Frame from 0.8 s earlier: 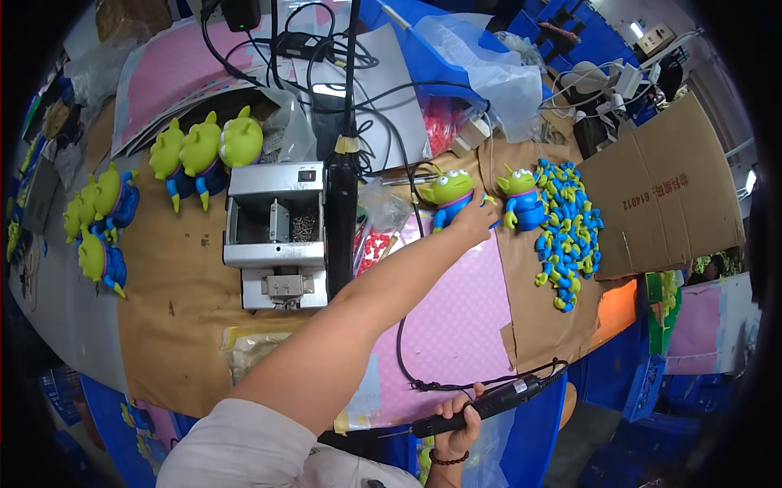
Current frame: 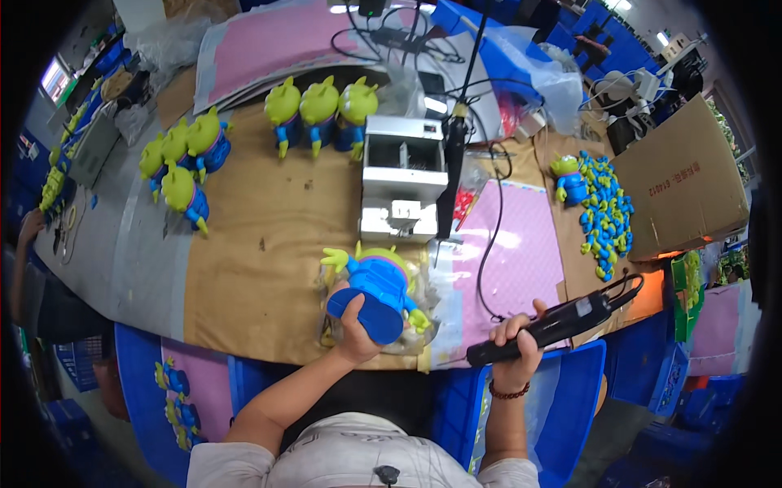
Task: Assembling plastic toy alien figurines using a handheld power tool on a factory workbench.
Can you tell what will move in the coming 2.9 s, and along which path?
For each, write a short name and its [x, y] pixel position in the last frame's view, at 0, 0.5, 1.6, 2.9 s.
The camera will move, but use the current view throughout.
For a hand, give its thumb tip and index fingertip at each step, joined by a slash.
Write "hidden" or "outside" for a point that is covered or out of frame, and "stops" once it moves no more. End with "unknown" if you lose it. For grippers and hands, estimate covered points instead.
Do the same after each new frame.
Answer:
green and blue toy alien figurine: [378, 288] [385, 308] [383, 301] [384, 300]
black corded electric screwdriver: [547, 327] [510, 216] [463, 284] [445, 324]
left hand: [403, 326]/[363, 302] [365, 359]/[368, 346] [392, 327]/[409, 308] [395, 327]/[406, 314]
right hand: [522, 337]/[539, 301] [441, 213]/[477, 176] [404, 303]/[436, 232] [400, 333]/[412, 288]

